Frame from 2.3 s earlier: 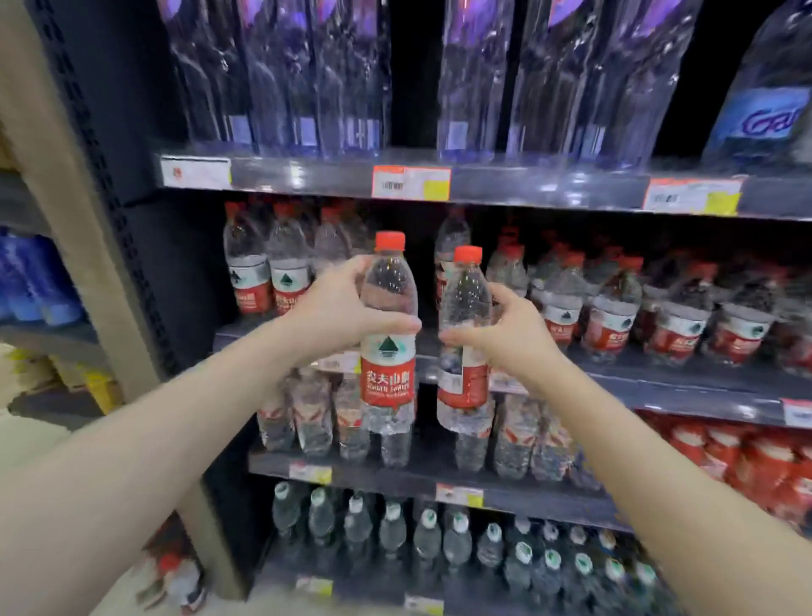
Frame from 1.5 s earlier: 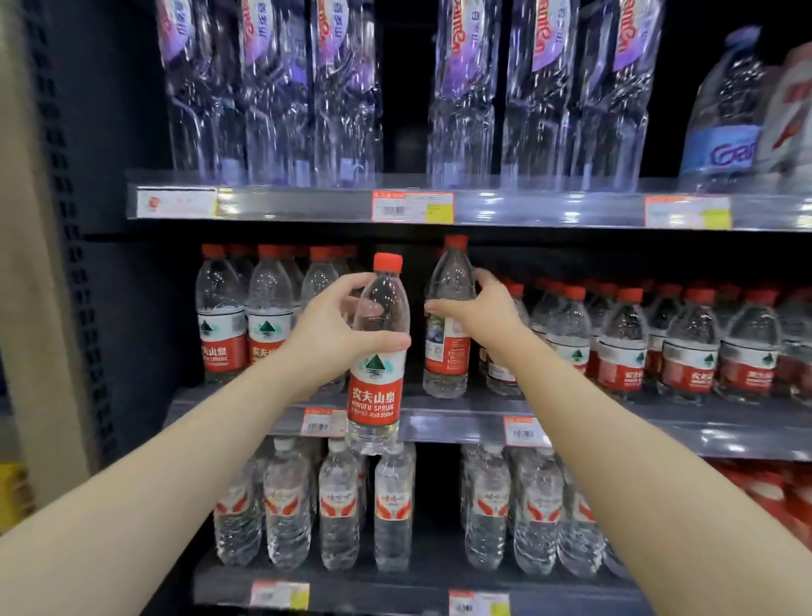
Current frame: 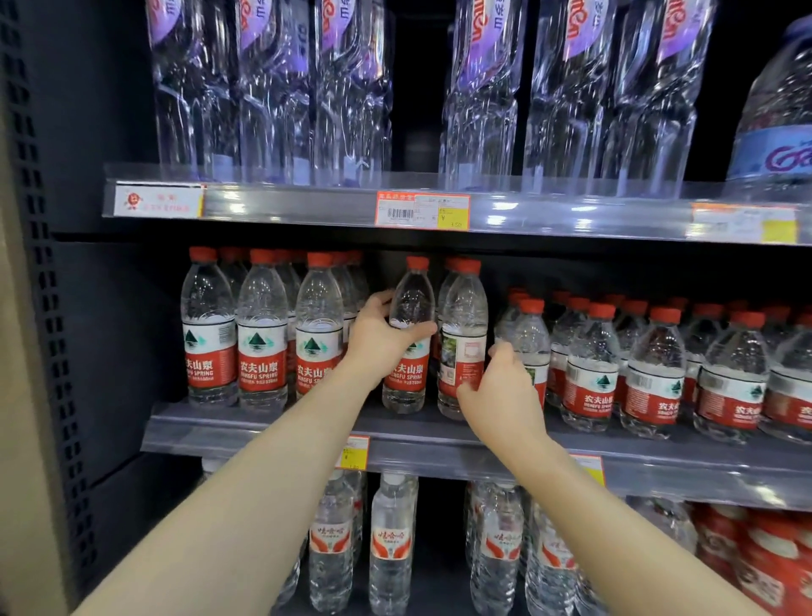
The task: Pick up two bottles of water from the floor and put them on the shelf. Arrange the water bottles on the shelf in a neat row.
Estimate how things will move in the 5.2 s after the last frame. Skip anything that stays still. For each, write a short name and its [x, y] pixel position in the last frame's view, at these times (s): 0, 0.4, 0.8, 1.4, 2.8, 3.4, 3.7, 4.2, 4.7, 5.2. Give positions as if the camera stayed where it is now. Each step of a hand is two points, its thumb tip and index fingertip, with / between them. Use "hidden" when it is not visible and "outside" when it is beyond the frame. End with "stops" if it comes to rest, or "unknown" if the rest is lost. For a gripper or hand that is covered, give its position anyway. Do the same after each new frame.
red-capped water bottle: [410, 335] [408, 332] [409, 326] [403, 318] [405, 311] [403, 316] [403, 316] [403, 316] hidden hidden
left hand: [436, 329]/[396, 294] [424, 374]/[389, 327] [421, 364]/[393, 328] [412, 348]/[389, 321] [415, 355]/[386, 342] [384, 387]/[380, 353] [239, 451]/[244, 390] [132, 395]/[132, 361] outside unknown
right hand: [470, 382]/[487, 362] [444, 374]/[477, 346] [461, 375]/[476, 343] [444, 359]/[454, 336] [441, 361]/[442, 331] [428, 405]/[420, 360] [326, 445]/[329, 406] [226, 376]/[213, 343] unknown

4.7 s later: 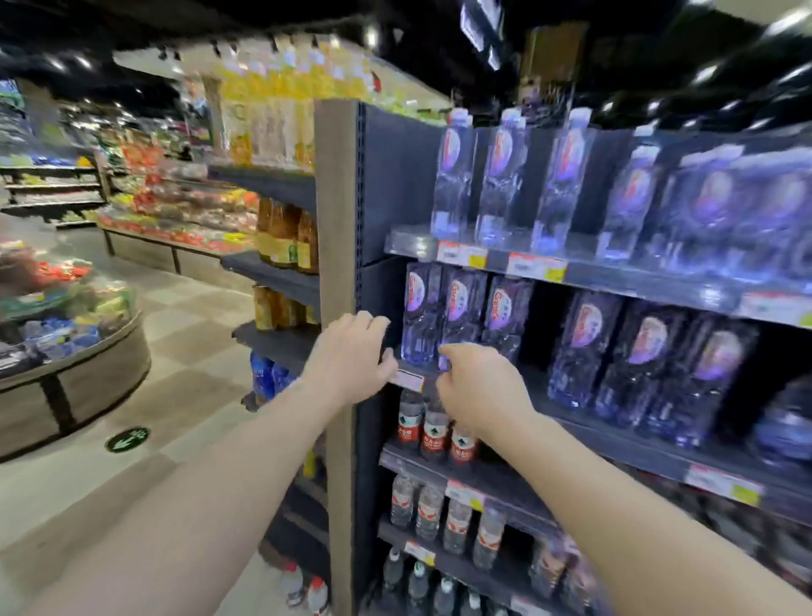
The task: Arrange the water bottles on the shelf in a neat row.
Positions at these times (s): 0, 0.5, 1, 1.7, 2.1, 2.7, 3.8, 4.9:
red-capped water bottle: [293, 583] [293, 583] [293, 583] [293, 583] [293, 583] [293, 583] [269, 526] [356, 380]
red-capped water bottle: [317, 594] [317, 594] [317, 594] [317, 594] [317, 594] [317, 594] [282, 539] [417, 422]
left hand: [388, 354]/[377, 332] [435, 387]/[410, 272] [248, 379]/[257, 297] [229, 444]/[224, 441] [251, 526]/[255, 513] [277, 586]/[282, 560] [259, 539]/[269, 516] [357, 386]/[372, 352]
right hand: [451, 376]/[444, 369] [707, 443]/[789, 502] [473, 429]/[509, 376] [295, 480]/[318, 482] [289, 540]/[296, 552] [303, 602]/[326, 596] [267, 539]/[288, 534] [387, 401]/[424, 384]

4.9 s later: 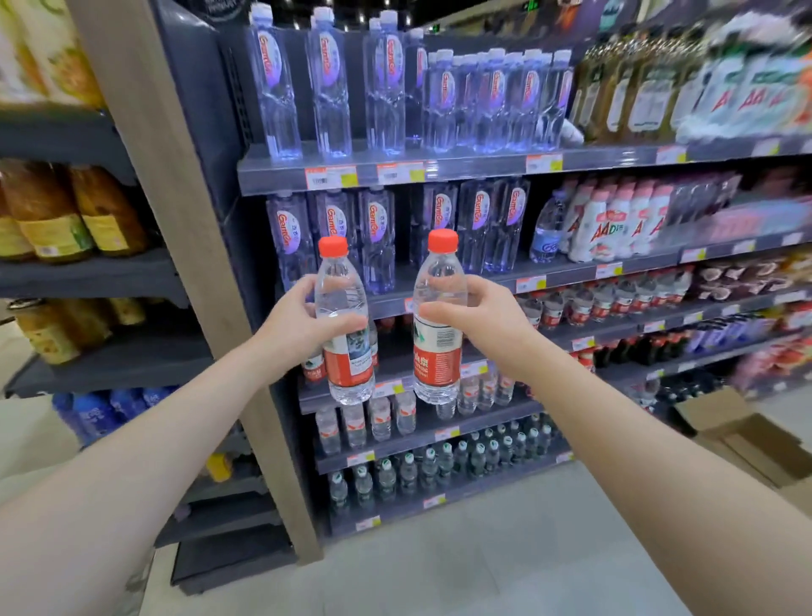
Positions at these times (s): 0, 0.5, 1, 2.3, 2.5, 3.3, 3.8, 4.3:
red-capped water bottle: [344, 321] [359, 329] [363, 382] [373, 386] [374, 386] [404, 362] [400, 339] [397, 332]
red-capped water bottle: [439, 318] [416, 324] [406, 377] [396, 333] [396, 330] hidden hidden hidden
left hand: [364, 321]/[351, 288] [375, 331]/[364, 301] [377, 381]/[365, 365] [383, 384]/[372, 365] [384, 384]/[375, 365] [419, 361]/[397, 345] [414, 348]/[397, 326] [395, 352]/[389, 334]
right hand: [422, 311]/[429, 288] [404, 322]/[405, 305] [400, 377]/[395, 356] [387, 344]/[408, 314] [389, 343]/[408, 317] [410, 359]/[401, 354] [398, 358]/[400, 338] [394, 357]/[404, 329]

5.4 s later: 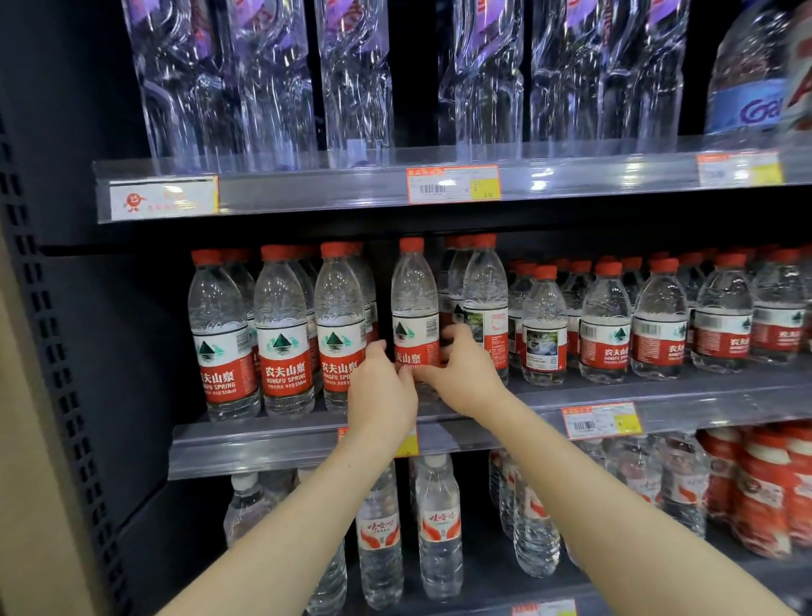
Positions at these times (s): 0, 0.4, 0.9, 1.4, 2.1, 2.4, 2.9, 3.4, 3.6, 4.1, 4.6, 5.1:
left hand: [402, 362]/[384, 340] [410, 363]/[396, 343] [414, 359]/[394, 339] [475, 351]/[462, 333] [486, 355]/[454, 328] [477, 360]/[462, 351] [473, 357]/[460, 343] [546, 362]/[540, 349] [547, 363]/[541, 360] [540, 369]/[530, 351] [546, 366]/[515, 337] [537, 364]/[520, 342]
right hand: [410, 365]/[437, 333] [412, 368]/[427, 342] [457, 350]/[453, 339] [486, 361]/[497, 345] [488, 364]/[497, 346] [490, 361]/[489, 349] [502, 353]/[503, 344] [578, 357]/[575, 341] [571, 364]/[554, 352] [566, 371]/[565, 352] [565, 367]/[565, 344] [545, 363]/[558, 344]

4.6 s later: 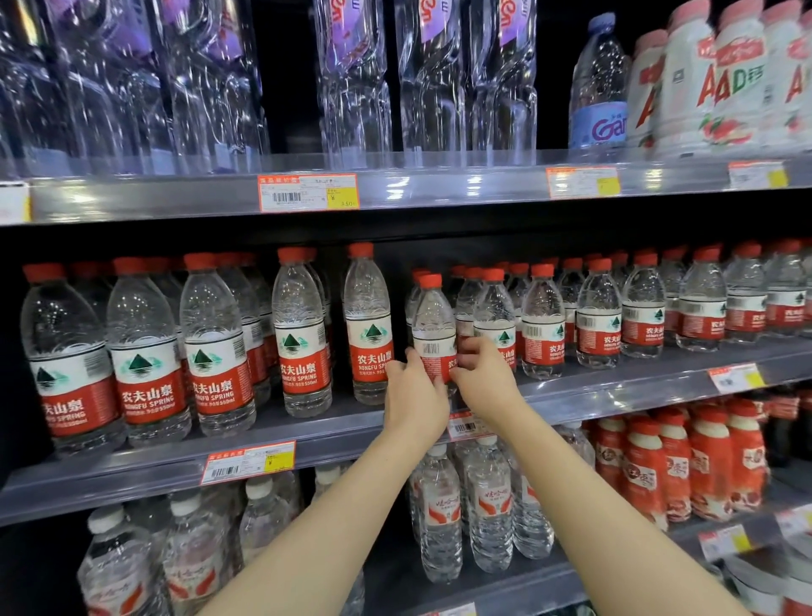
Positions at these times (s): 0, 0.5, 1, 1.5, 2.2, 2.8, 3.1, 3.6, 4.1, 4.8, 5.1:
left hand: [437, 372]/[410, 345] [427, 370]/[415, 349] [420, 367]/[415, 354] [424, 366]/[418, 355] [427, 365]/[422, 360] [444, 372]/[417, 352] [471, 363]/[430, 364] [457, 369]/[425, 368] [459, 371]/[428, 365] [403, 374]/[357, 377] [402, 373]/[363, 380]
right hand: [456, 372]/[458, 348] [436, 368]/[452, 349] [431, 366]/[456, 348] [430, 366]/[454, 347] [431, 372]/[454, 350] [512, 345]/[519, 334] [486, 361]/[516, 350] [479, 365]/[509, 361] [481, 363]/[507, 358] [484, 361]/[516, 360] [484, 362]/[516, 363]

